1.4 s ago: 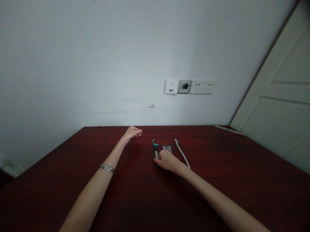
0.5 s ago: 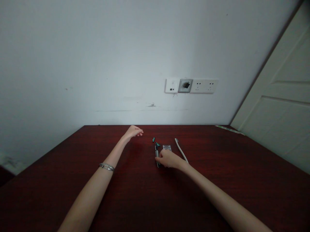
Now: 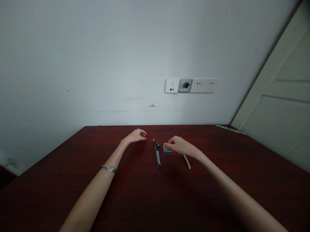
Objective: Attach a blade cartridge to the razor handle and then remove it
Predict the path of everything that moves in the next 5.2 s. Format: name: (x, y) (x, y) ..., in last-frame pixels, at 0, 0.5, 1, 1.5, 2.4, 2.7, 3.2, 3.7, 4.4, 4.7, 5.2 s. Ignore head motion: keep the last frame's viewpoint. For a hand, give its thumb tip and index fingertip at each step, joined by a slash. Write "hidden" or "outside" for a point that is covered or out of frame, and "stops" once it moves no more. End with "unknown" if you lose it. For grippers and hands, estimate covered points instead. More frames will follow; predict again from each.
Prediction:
small teal blade cartridge: (154, 139) (154, 139) (155, 139) (155, 138) (169, 134) (171, 134) (172, 130) (168, 133) (166, 139) stops
left hand: (146, 139)/(147, 136) (153, 143)/(157, 134) (153, 142)/(157, 134) (154, 142)/(158, 134) (169, 138)/(174, 129) (170, 139)/(175, 128) (170, 134)/(170, 134) (166, 135)/(166, 137) (162, 140)/(164, 142) stops
right hand: (164, 144)/(171, 152) (175, 137)/(180, 143) (176, 136)/(179, 141) (181, 139)/(183, 143) (171, 134)/(169, 135) (171, 134)/(171, 134) (173, 130)/(172, 131) (174, 131)/(173, 127) (171, 140)/(169, 139) stops

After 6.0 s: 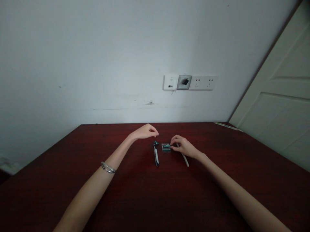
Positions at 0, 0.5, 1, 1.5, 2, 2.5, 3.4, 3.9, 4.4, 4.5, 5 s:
black and silver razor: (156, 153) (156, 153) (156, 153) (156, 153) (156, 153) (156, 153) (156, 153) (156, 153) (155, 153) (155, 153) (160, 148)
left hand: (158, 135)/(159, 137) (159, 136)/(159, 139) (158, 137)/(159, 139) (158, 136)/(159, 139) (158, 137)/(159, 139) (154, 135)/(154, 137) (152, 138)/(152, 139) (154, 145)/(153, 144) (150, 134)/(146, 138) (149, 133)/(146, 138) (146, 131)/(145, 135)
right hand: (172, 147)/(171, 147) (171, 147)/(170, 147) (171, 148)/(170, 147) (171, 145)/(170, 147) (170, 147)/(169, 149) (180, 143)/(182, 146) (175, 150)/(180, 152) (175, 145)/(182, 152) (153, 155)/(158, 158) (152, 155)/(157, 157) (158, 151)/(162, 153)

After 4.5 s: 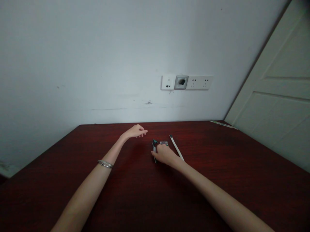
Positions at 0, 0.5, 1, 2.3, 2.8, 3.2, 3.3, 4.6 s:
black and silver razor: (155, 150) (159, 145) (215, 137) (222, 142) (224, 142) (227, 143) (228, 142) (223, 142)
small teal blade cartridge: hidden hidden hidden (179, 139) (214, 141) (217, 142) stops
clear plastic cartridge case: (164, 143) hidden hidden (180, 139) (216, 141) (219, 141) (219, 141) (216, 142)
left hand: (148, 131)/(145, 136) (146, 129)/(144, 133) (176, 153)/(175, 152) (181, 145)/(175, 139) (221, 146)/(211, 140) (226, 147)/(215, 140) (225, 147)/(214, 140) (161, 125)/(161, 124)
right hand: (152, 152)/(156, 153) (158, 147)/(162, 150) (215, 140)/(219, 144) (224, 144)/(230, 148) (230, 146)/(234, 148) (233, 146)/(235, 148) (234, 145)/(236, 148) (194, 150)/(197, 154)

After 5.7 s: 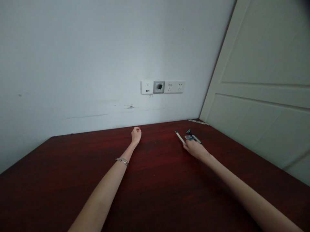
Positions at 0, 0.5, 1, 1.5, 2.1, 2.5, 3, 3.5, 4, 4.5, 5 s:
white toothbrush with dark bristles: (183, 140) (188, 141) (187, 140) (187, 145) (187, 145) (187, 145) (187, 145) (187, 144) (188, 144) (188, 144) (165, 138)
left hand: (139, 131)/(140, 129) (139, 130)/(140, 128) (139, 131)/(140, 129) (132, 134)/(134, 132) (122, 143)/(125, 140) (123, 143)/(125, 140) (123, 143)/(124, 139) (124, 143)/(125, 139) (125, 143)/(126, 139) (125, 143)/(127, 140) (134, 137)/(136, 137)
right hand: (184, 144)/(187, 146) (190, 145)/(192, 147) (186, 140)/(191, 143) (155, 138)/(157, 139) (147, 143)/(148, 141) (147, 144)/(147, 140) (147, 143)/(147, 141) (169, 133)/(167, 132) (186, 144)/(190, 147) (188, 145)/(190, 148) (163, 140)/(166, 143)

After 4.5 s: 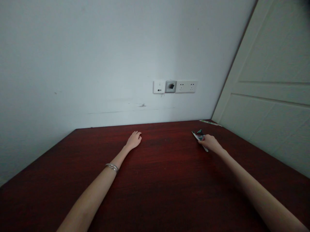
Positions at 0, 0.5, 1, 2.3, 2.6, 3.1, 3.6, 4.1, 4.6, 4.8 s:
black and silver razor: (202, 135) (202, 135) (202, 135) (202, 135) (202, 135) (202, 135) (208, 138) (206, 132) (170, 128) (164, 129)
white toothbrush with dark bristles: (200, 142) (177, 133) (161, 136) (158, 152) stops
left hand: (140, 136)/(141, 134) (149, 131)/(150, 131) (159, 132)/(159, 133) (147, 135)/(146, 140) (144, 133)/(144, 138) (151, 129)/(151, 133) (158, 127)/(158, 131) (158, 127)/(159, 130) (169, 128)/(168, 126) (165, 127)/(163, 126)
right hand: (200, 142)/(202, 144) (177, 134)/(179, 137) (161, 139)/(163, 140) (156, 154)/(158, 155) (156, 155)/(159, 155) (181, 140)/(182, 142) (211, 142)/(212, 142) (207, 135)/(207, 136) (172, 133)/(172, 133) (164, 136)/(165, 136)

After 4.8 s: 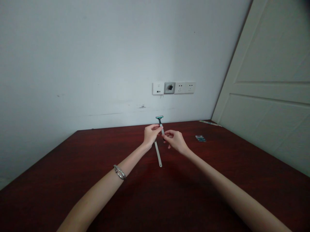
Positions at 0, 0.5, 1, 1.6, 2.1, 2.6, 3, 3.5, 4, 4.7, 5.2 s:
black and silver razor: (162, 130) (150, 133) (138, 144) (136, 150) stops
small teal blade cartridge: (201, 139) (201, 139) (201, 139) (201, 139) (201, 139) (200, 140) (199, 139) (176, 133) (146, 147) stops
clear plastic cartridge case: (201, 139) (201, 139) (201, 139) (201, 139) (201, 139) (199, 138) (199, 138) (175, 133) (146, 146) (148, 147) (148, 147)
left hand: (163, 127)/(161, 126) (152, 127)/(150, 129) (141, 141)/(137, 143) (139, 148)/(135, 150) (139, 150)/(135, 151) (137, 132)/(133, 136) (129, 132)/(130, 136) (127, 133)/(129, 137) (127, 133)/(129, 136) (129, 134)/(130, 138) (134, 135)/(131, 139)
right hand: (162, 135)/(163, 135) (150, 139)/(151, 140) (161, 130)/(162, 136) (191, 134)/(192, 135) (204, 144)/(197, 134) (201, 143)/(195, 133) (200, 141)/(196, 135) (176, 136)/(173, 129) (147, 151)/(143, 141) (151, 148)/(149, 140) (154, 149)/(159, 151)

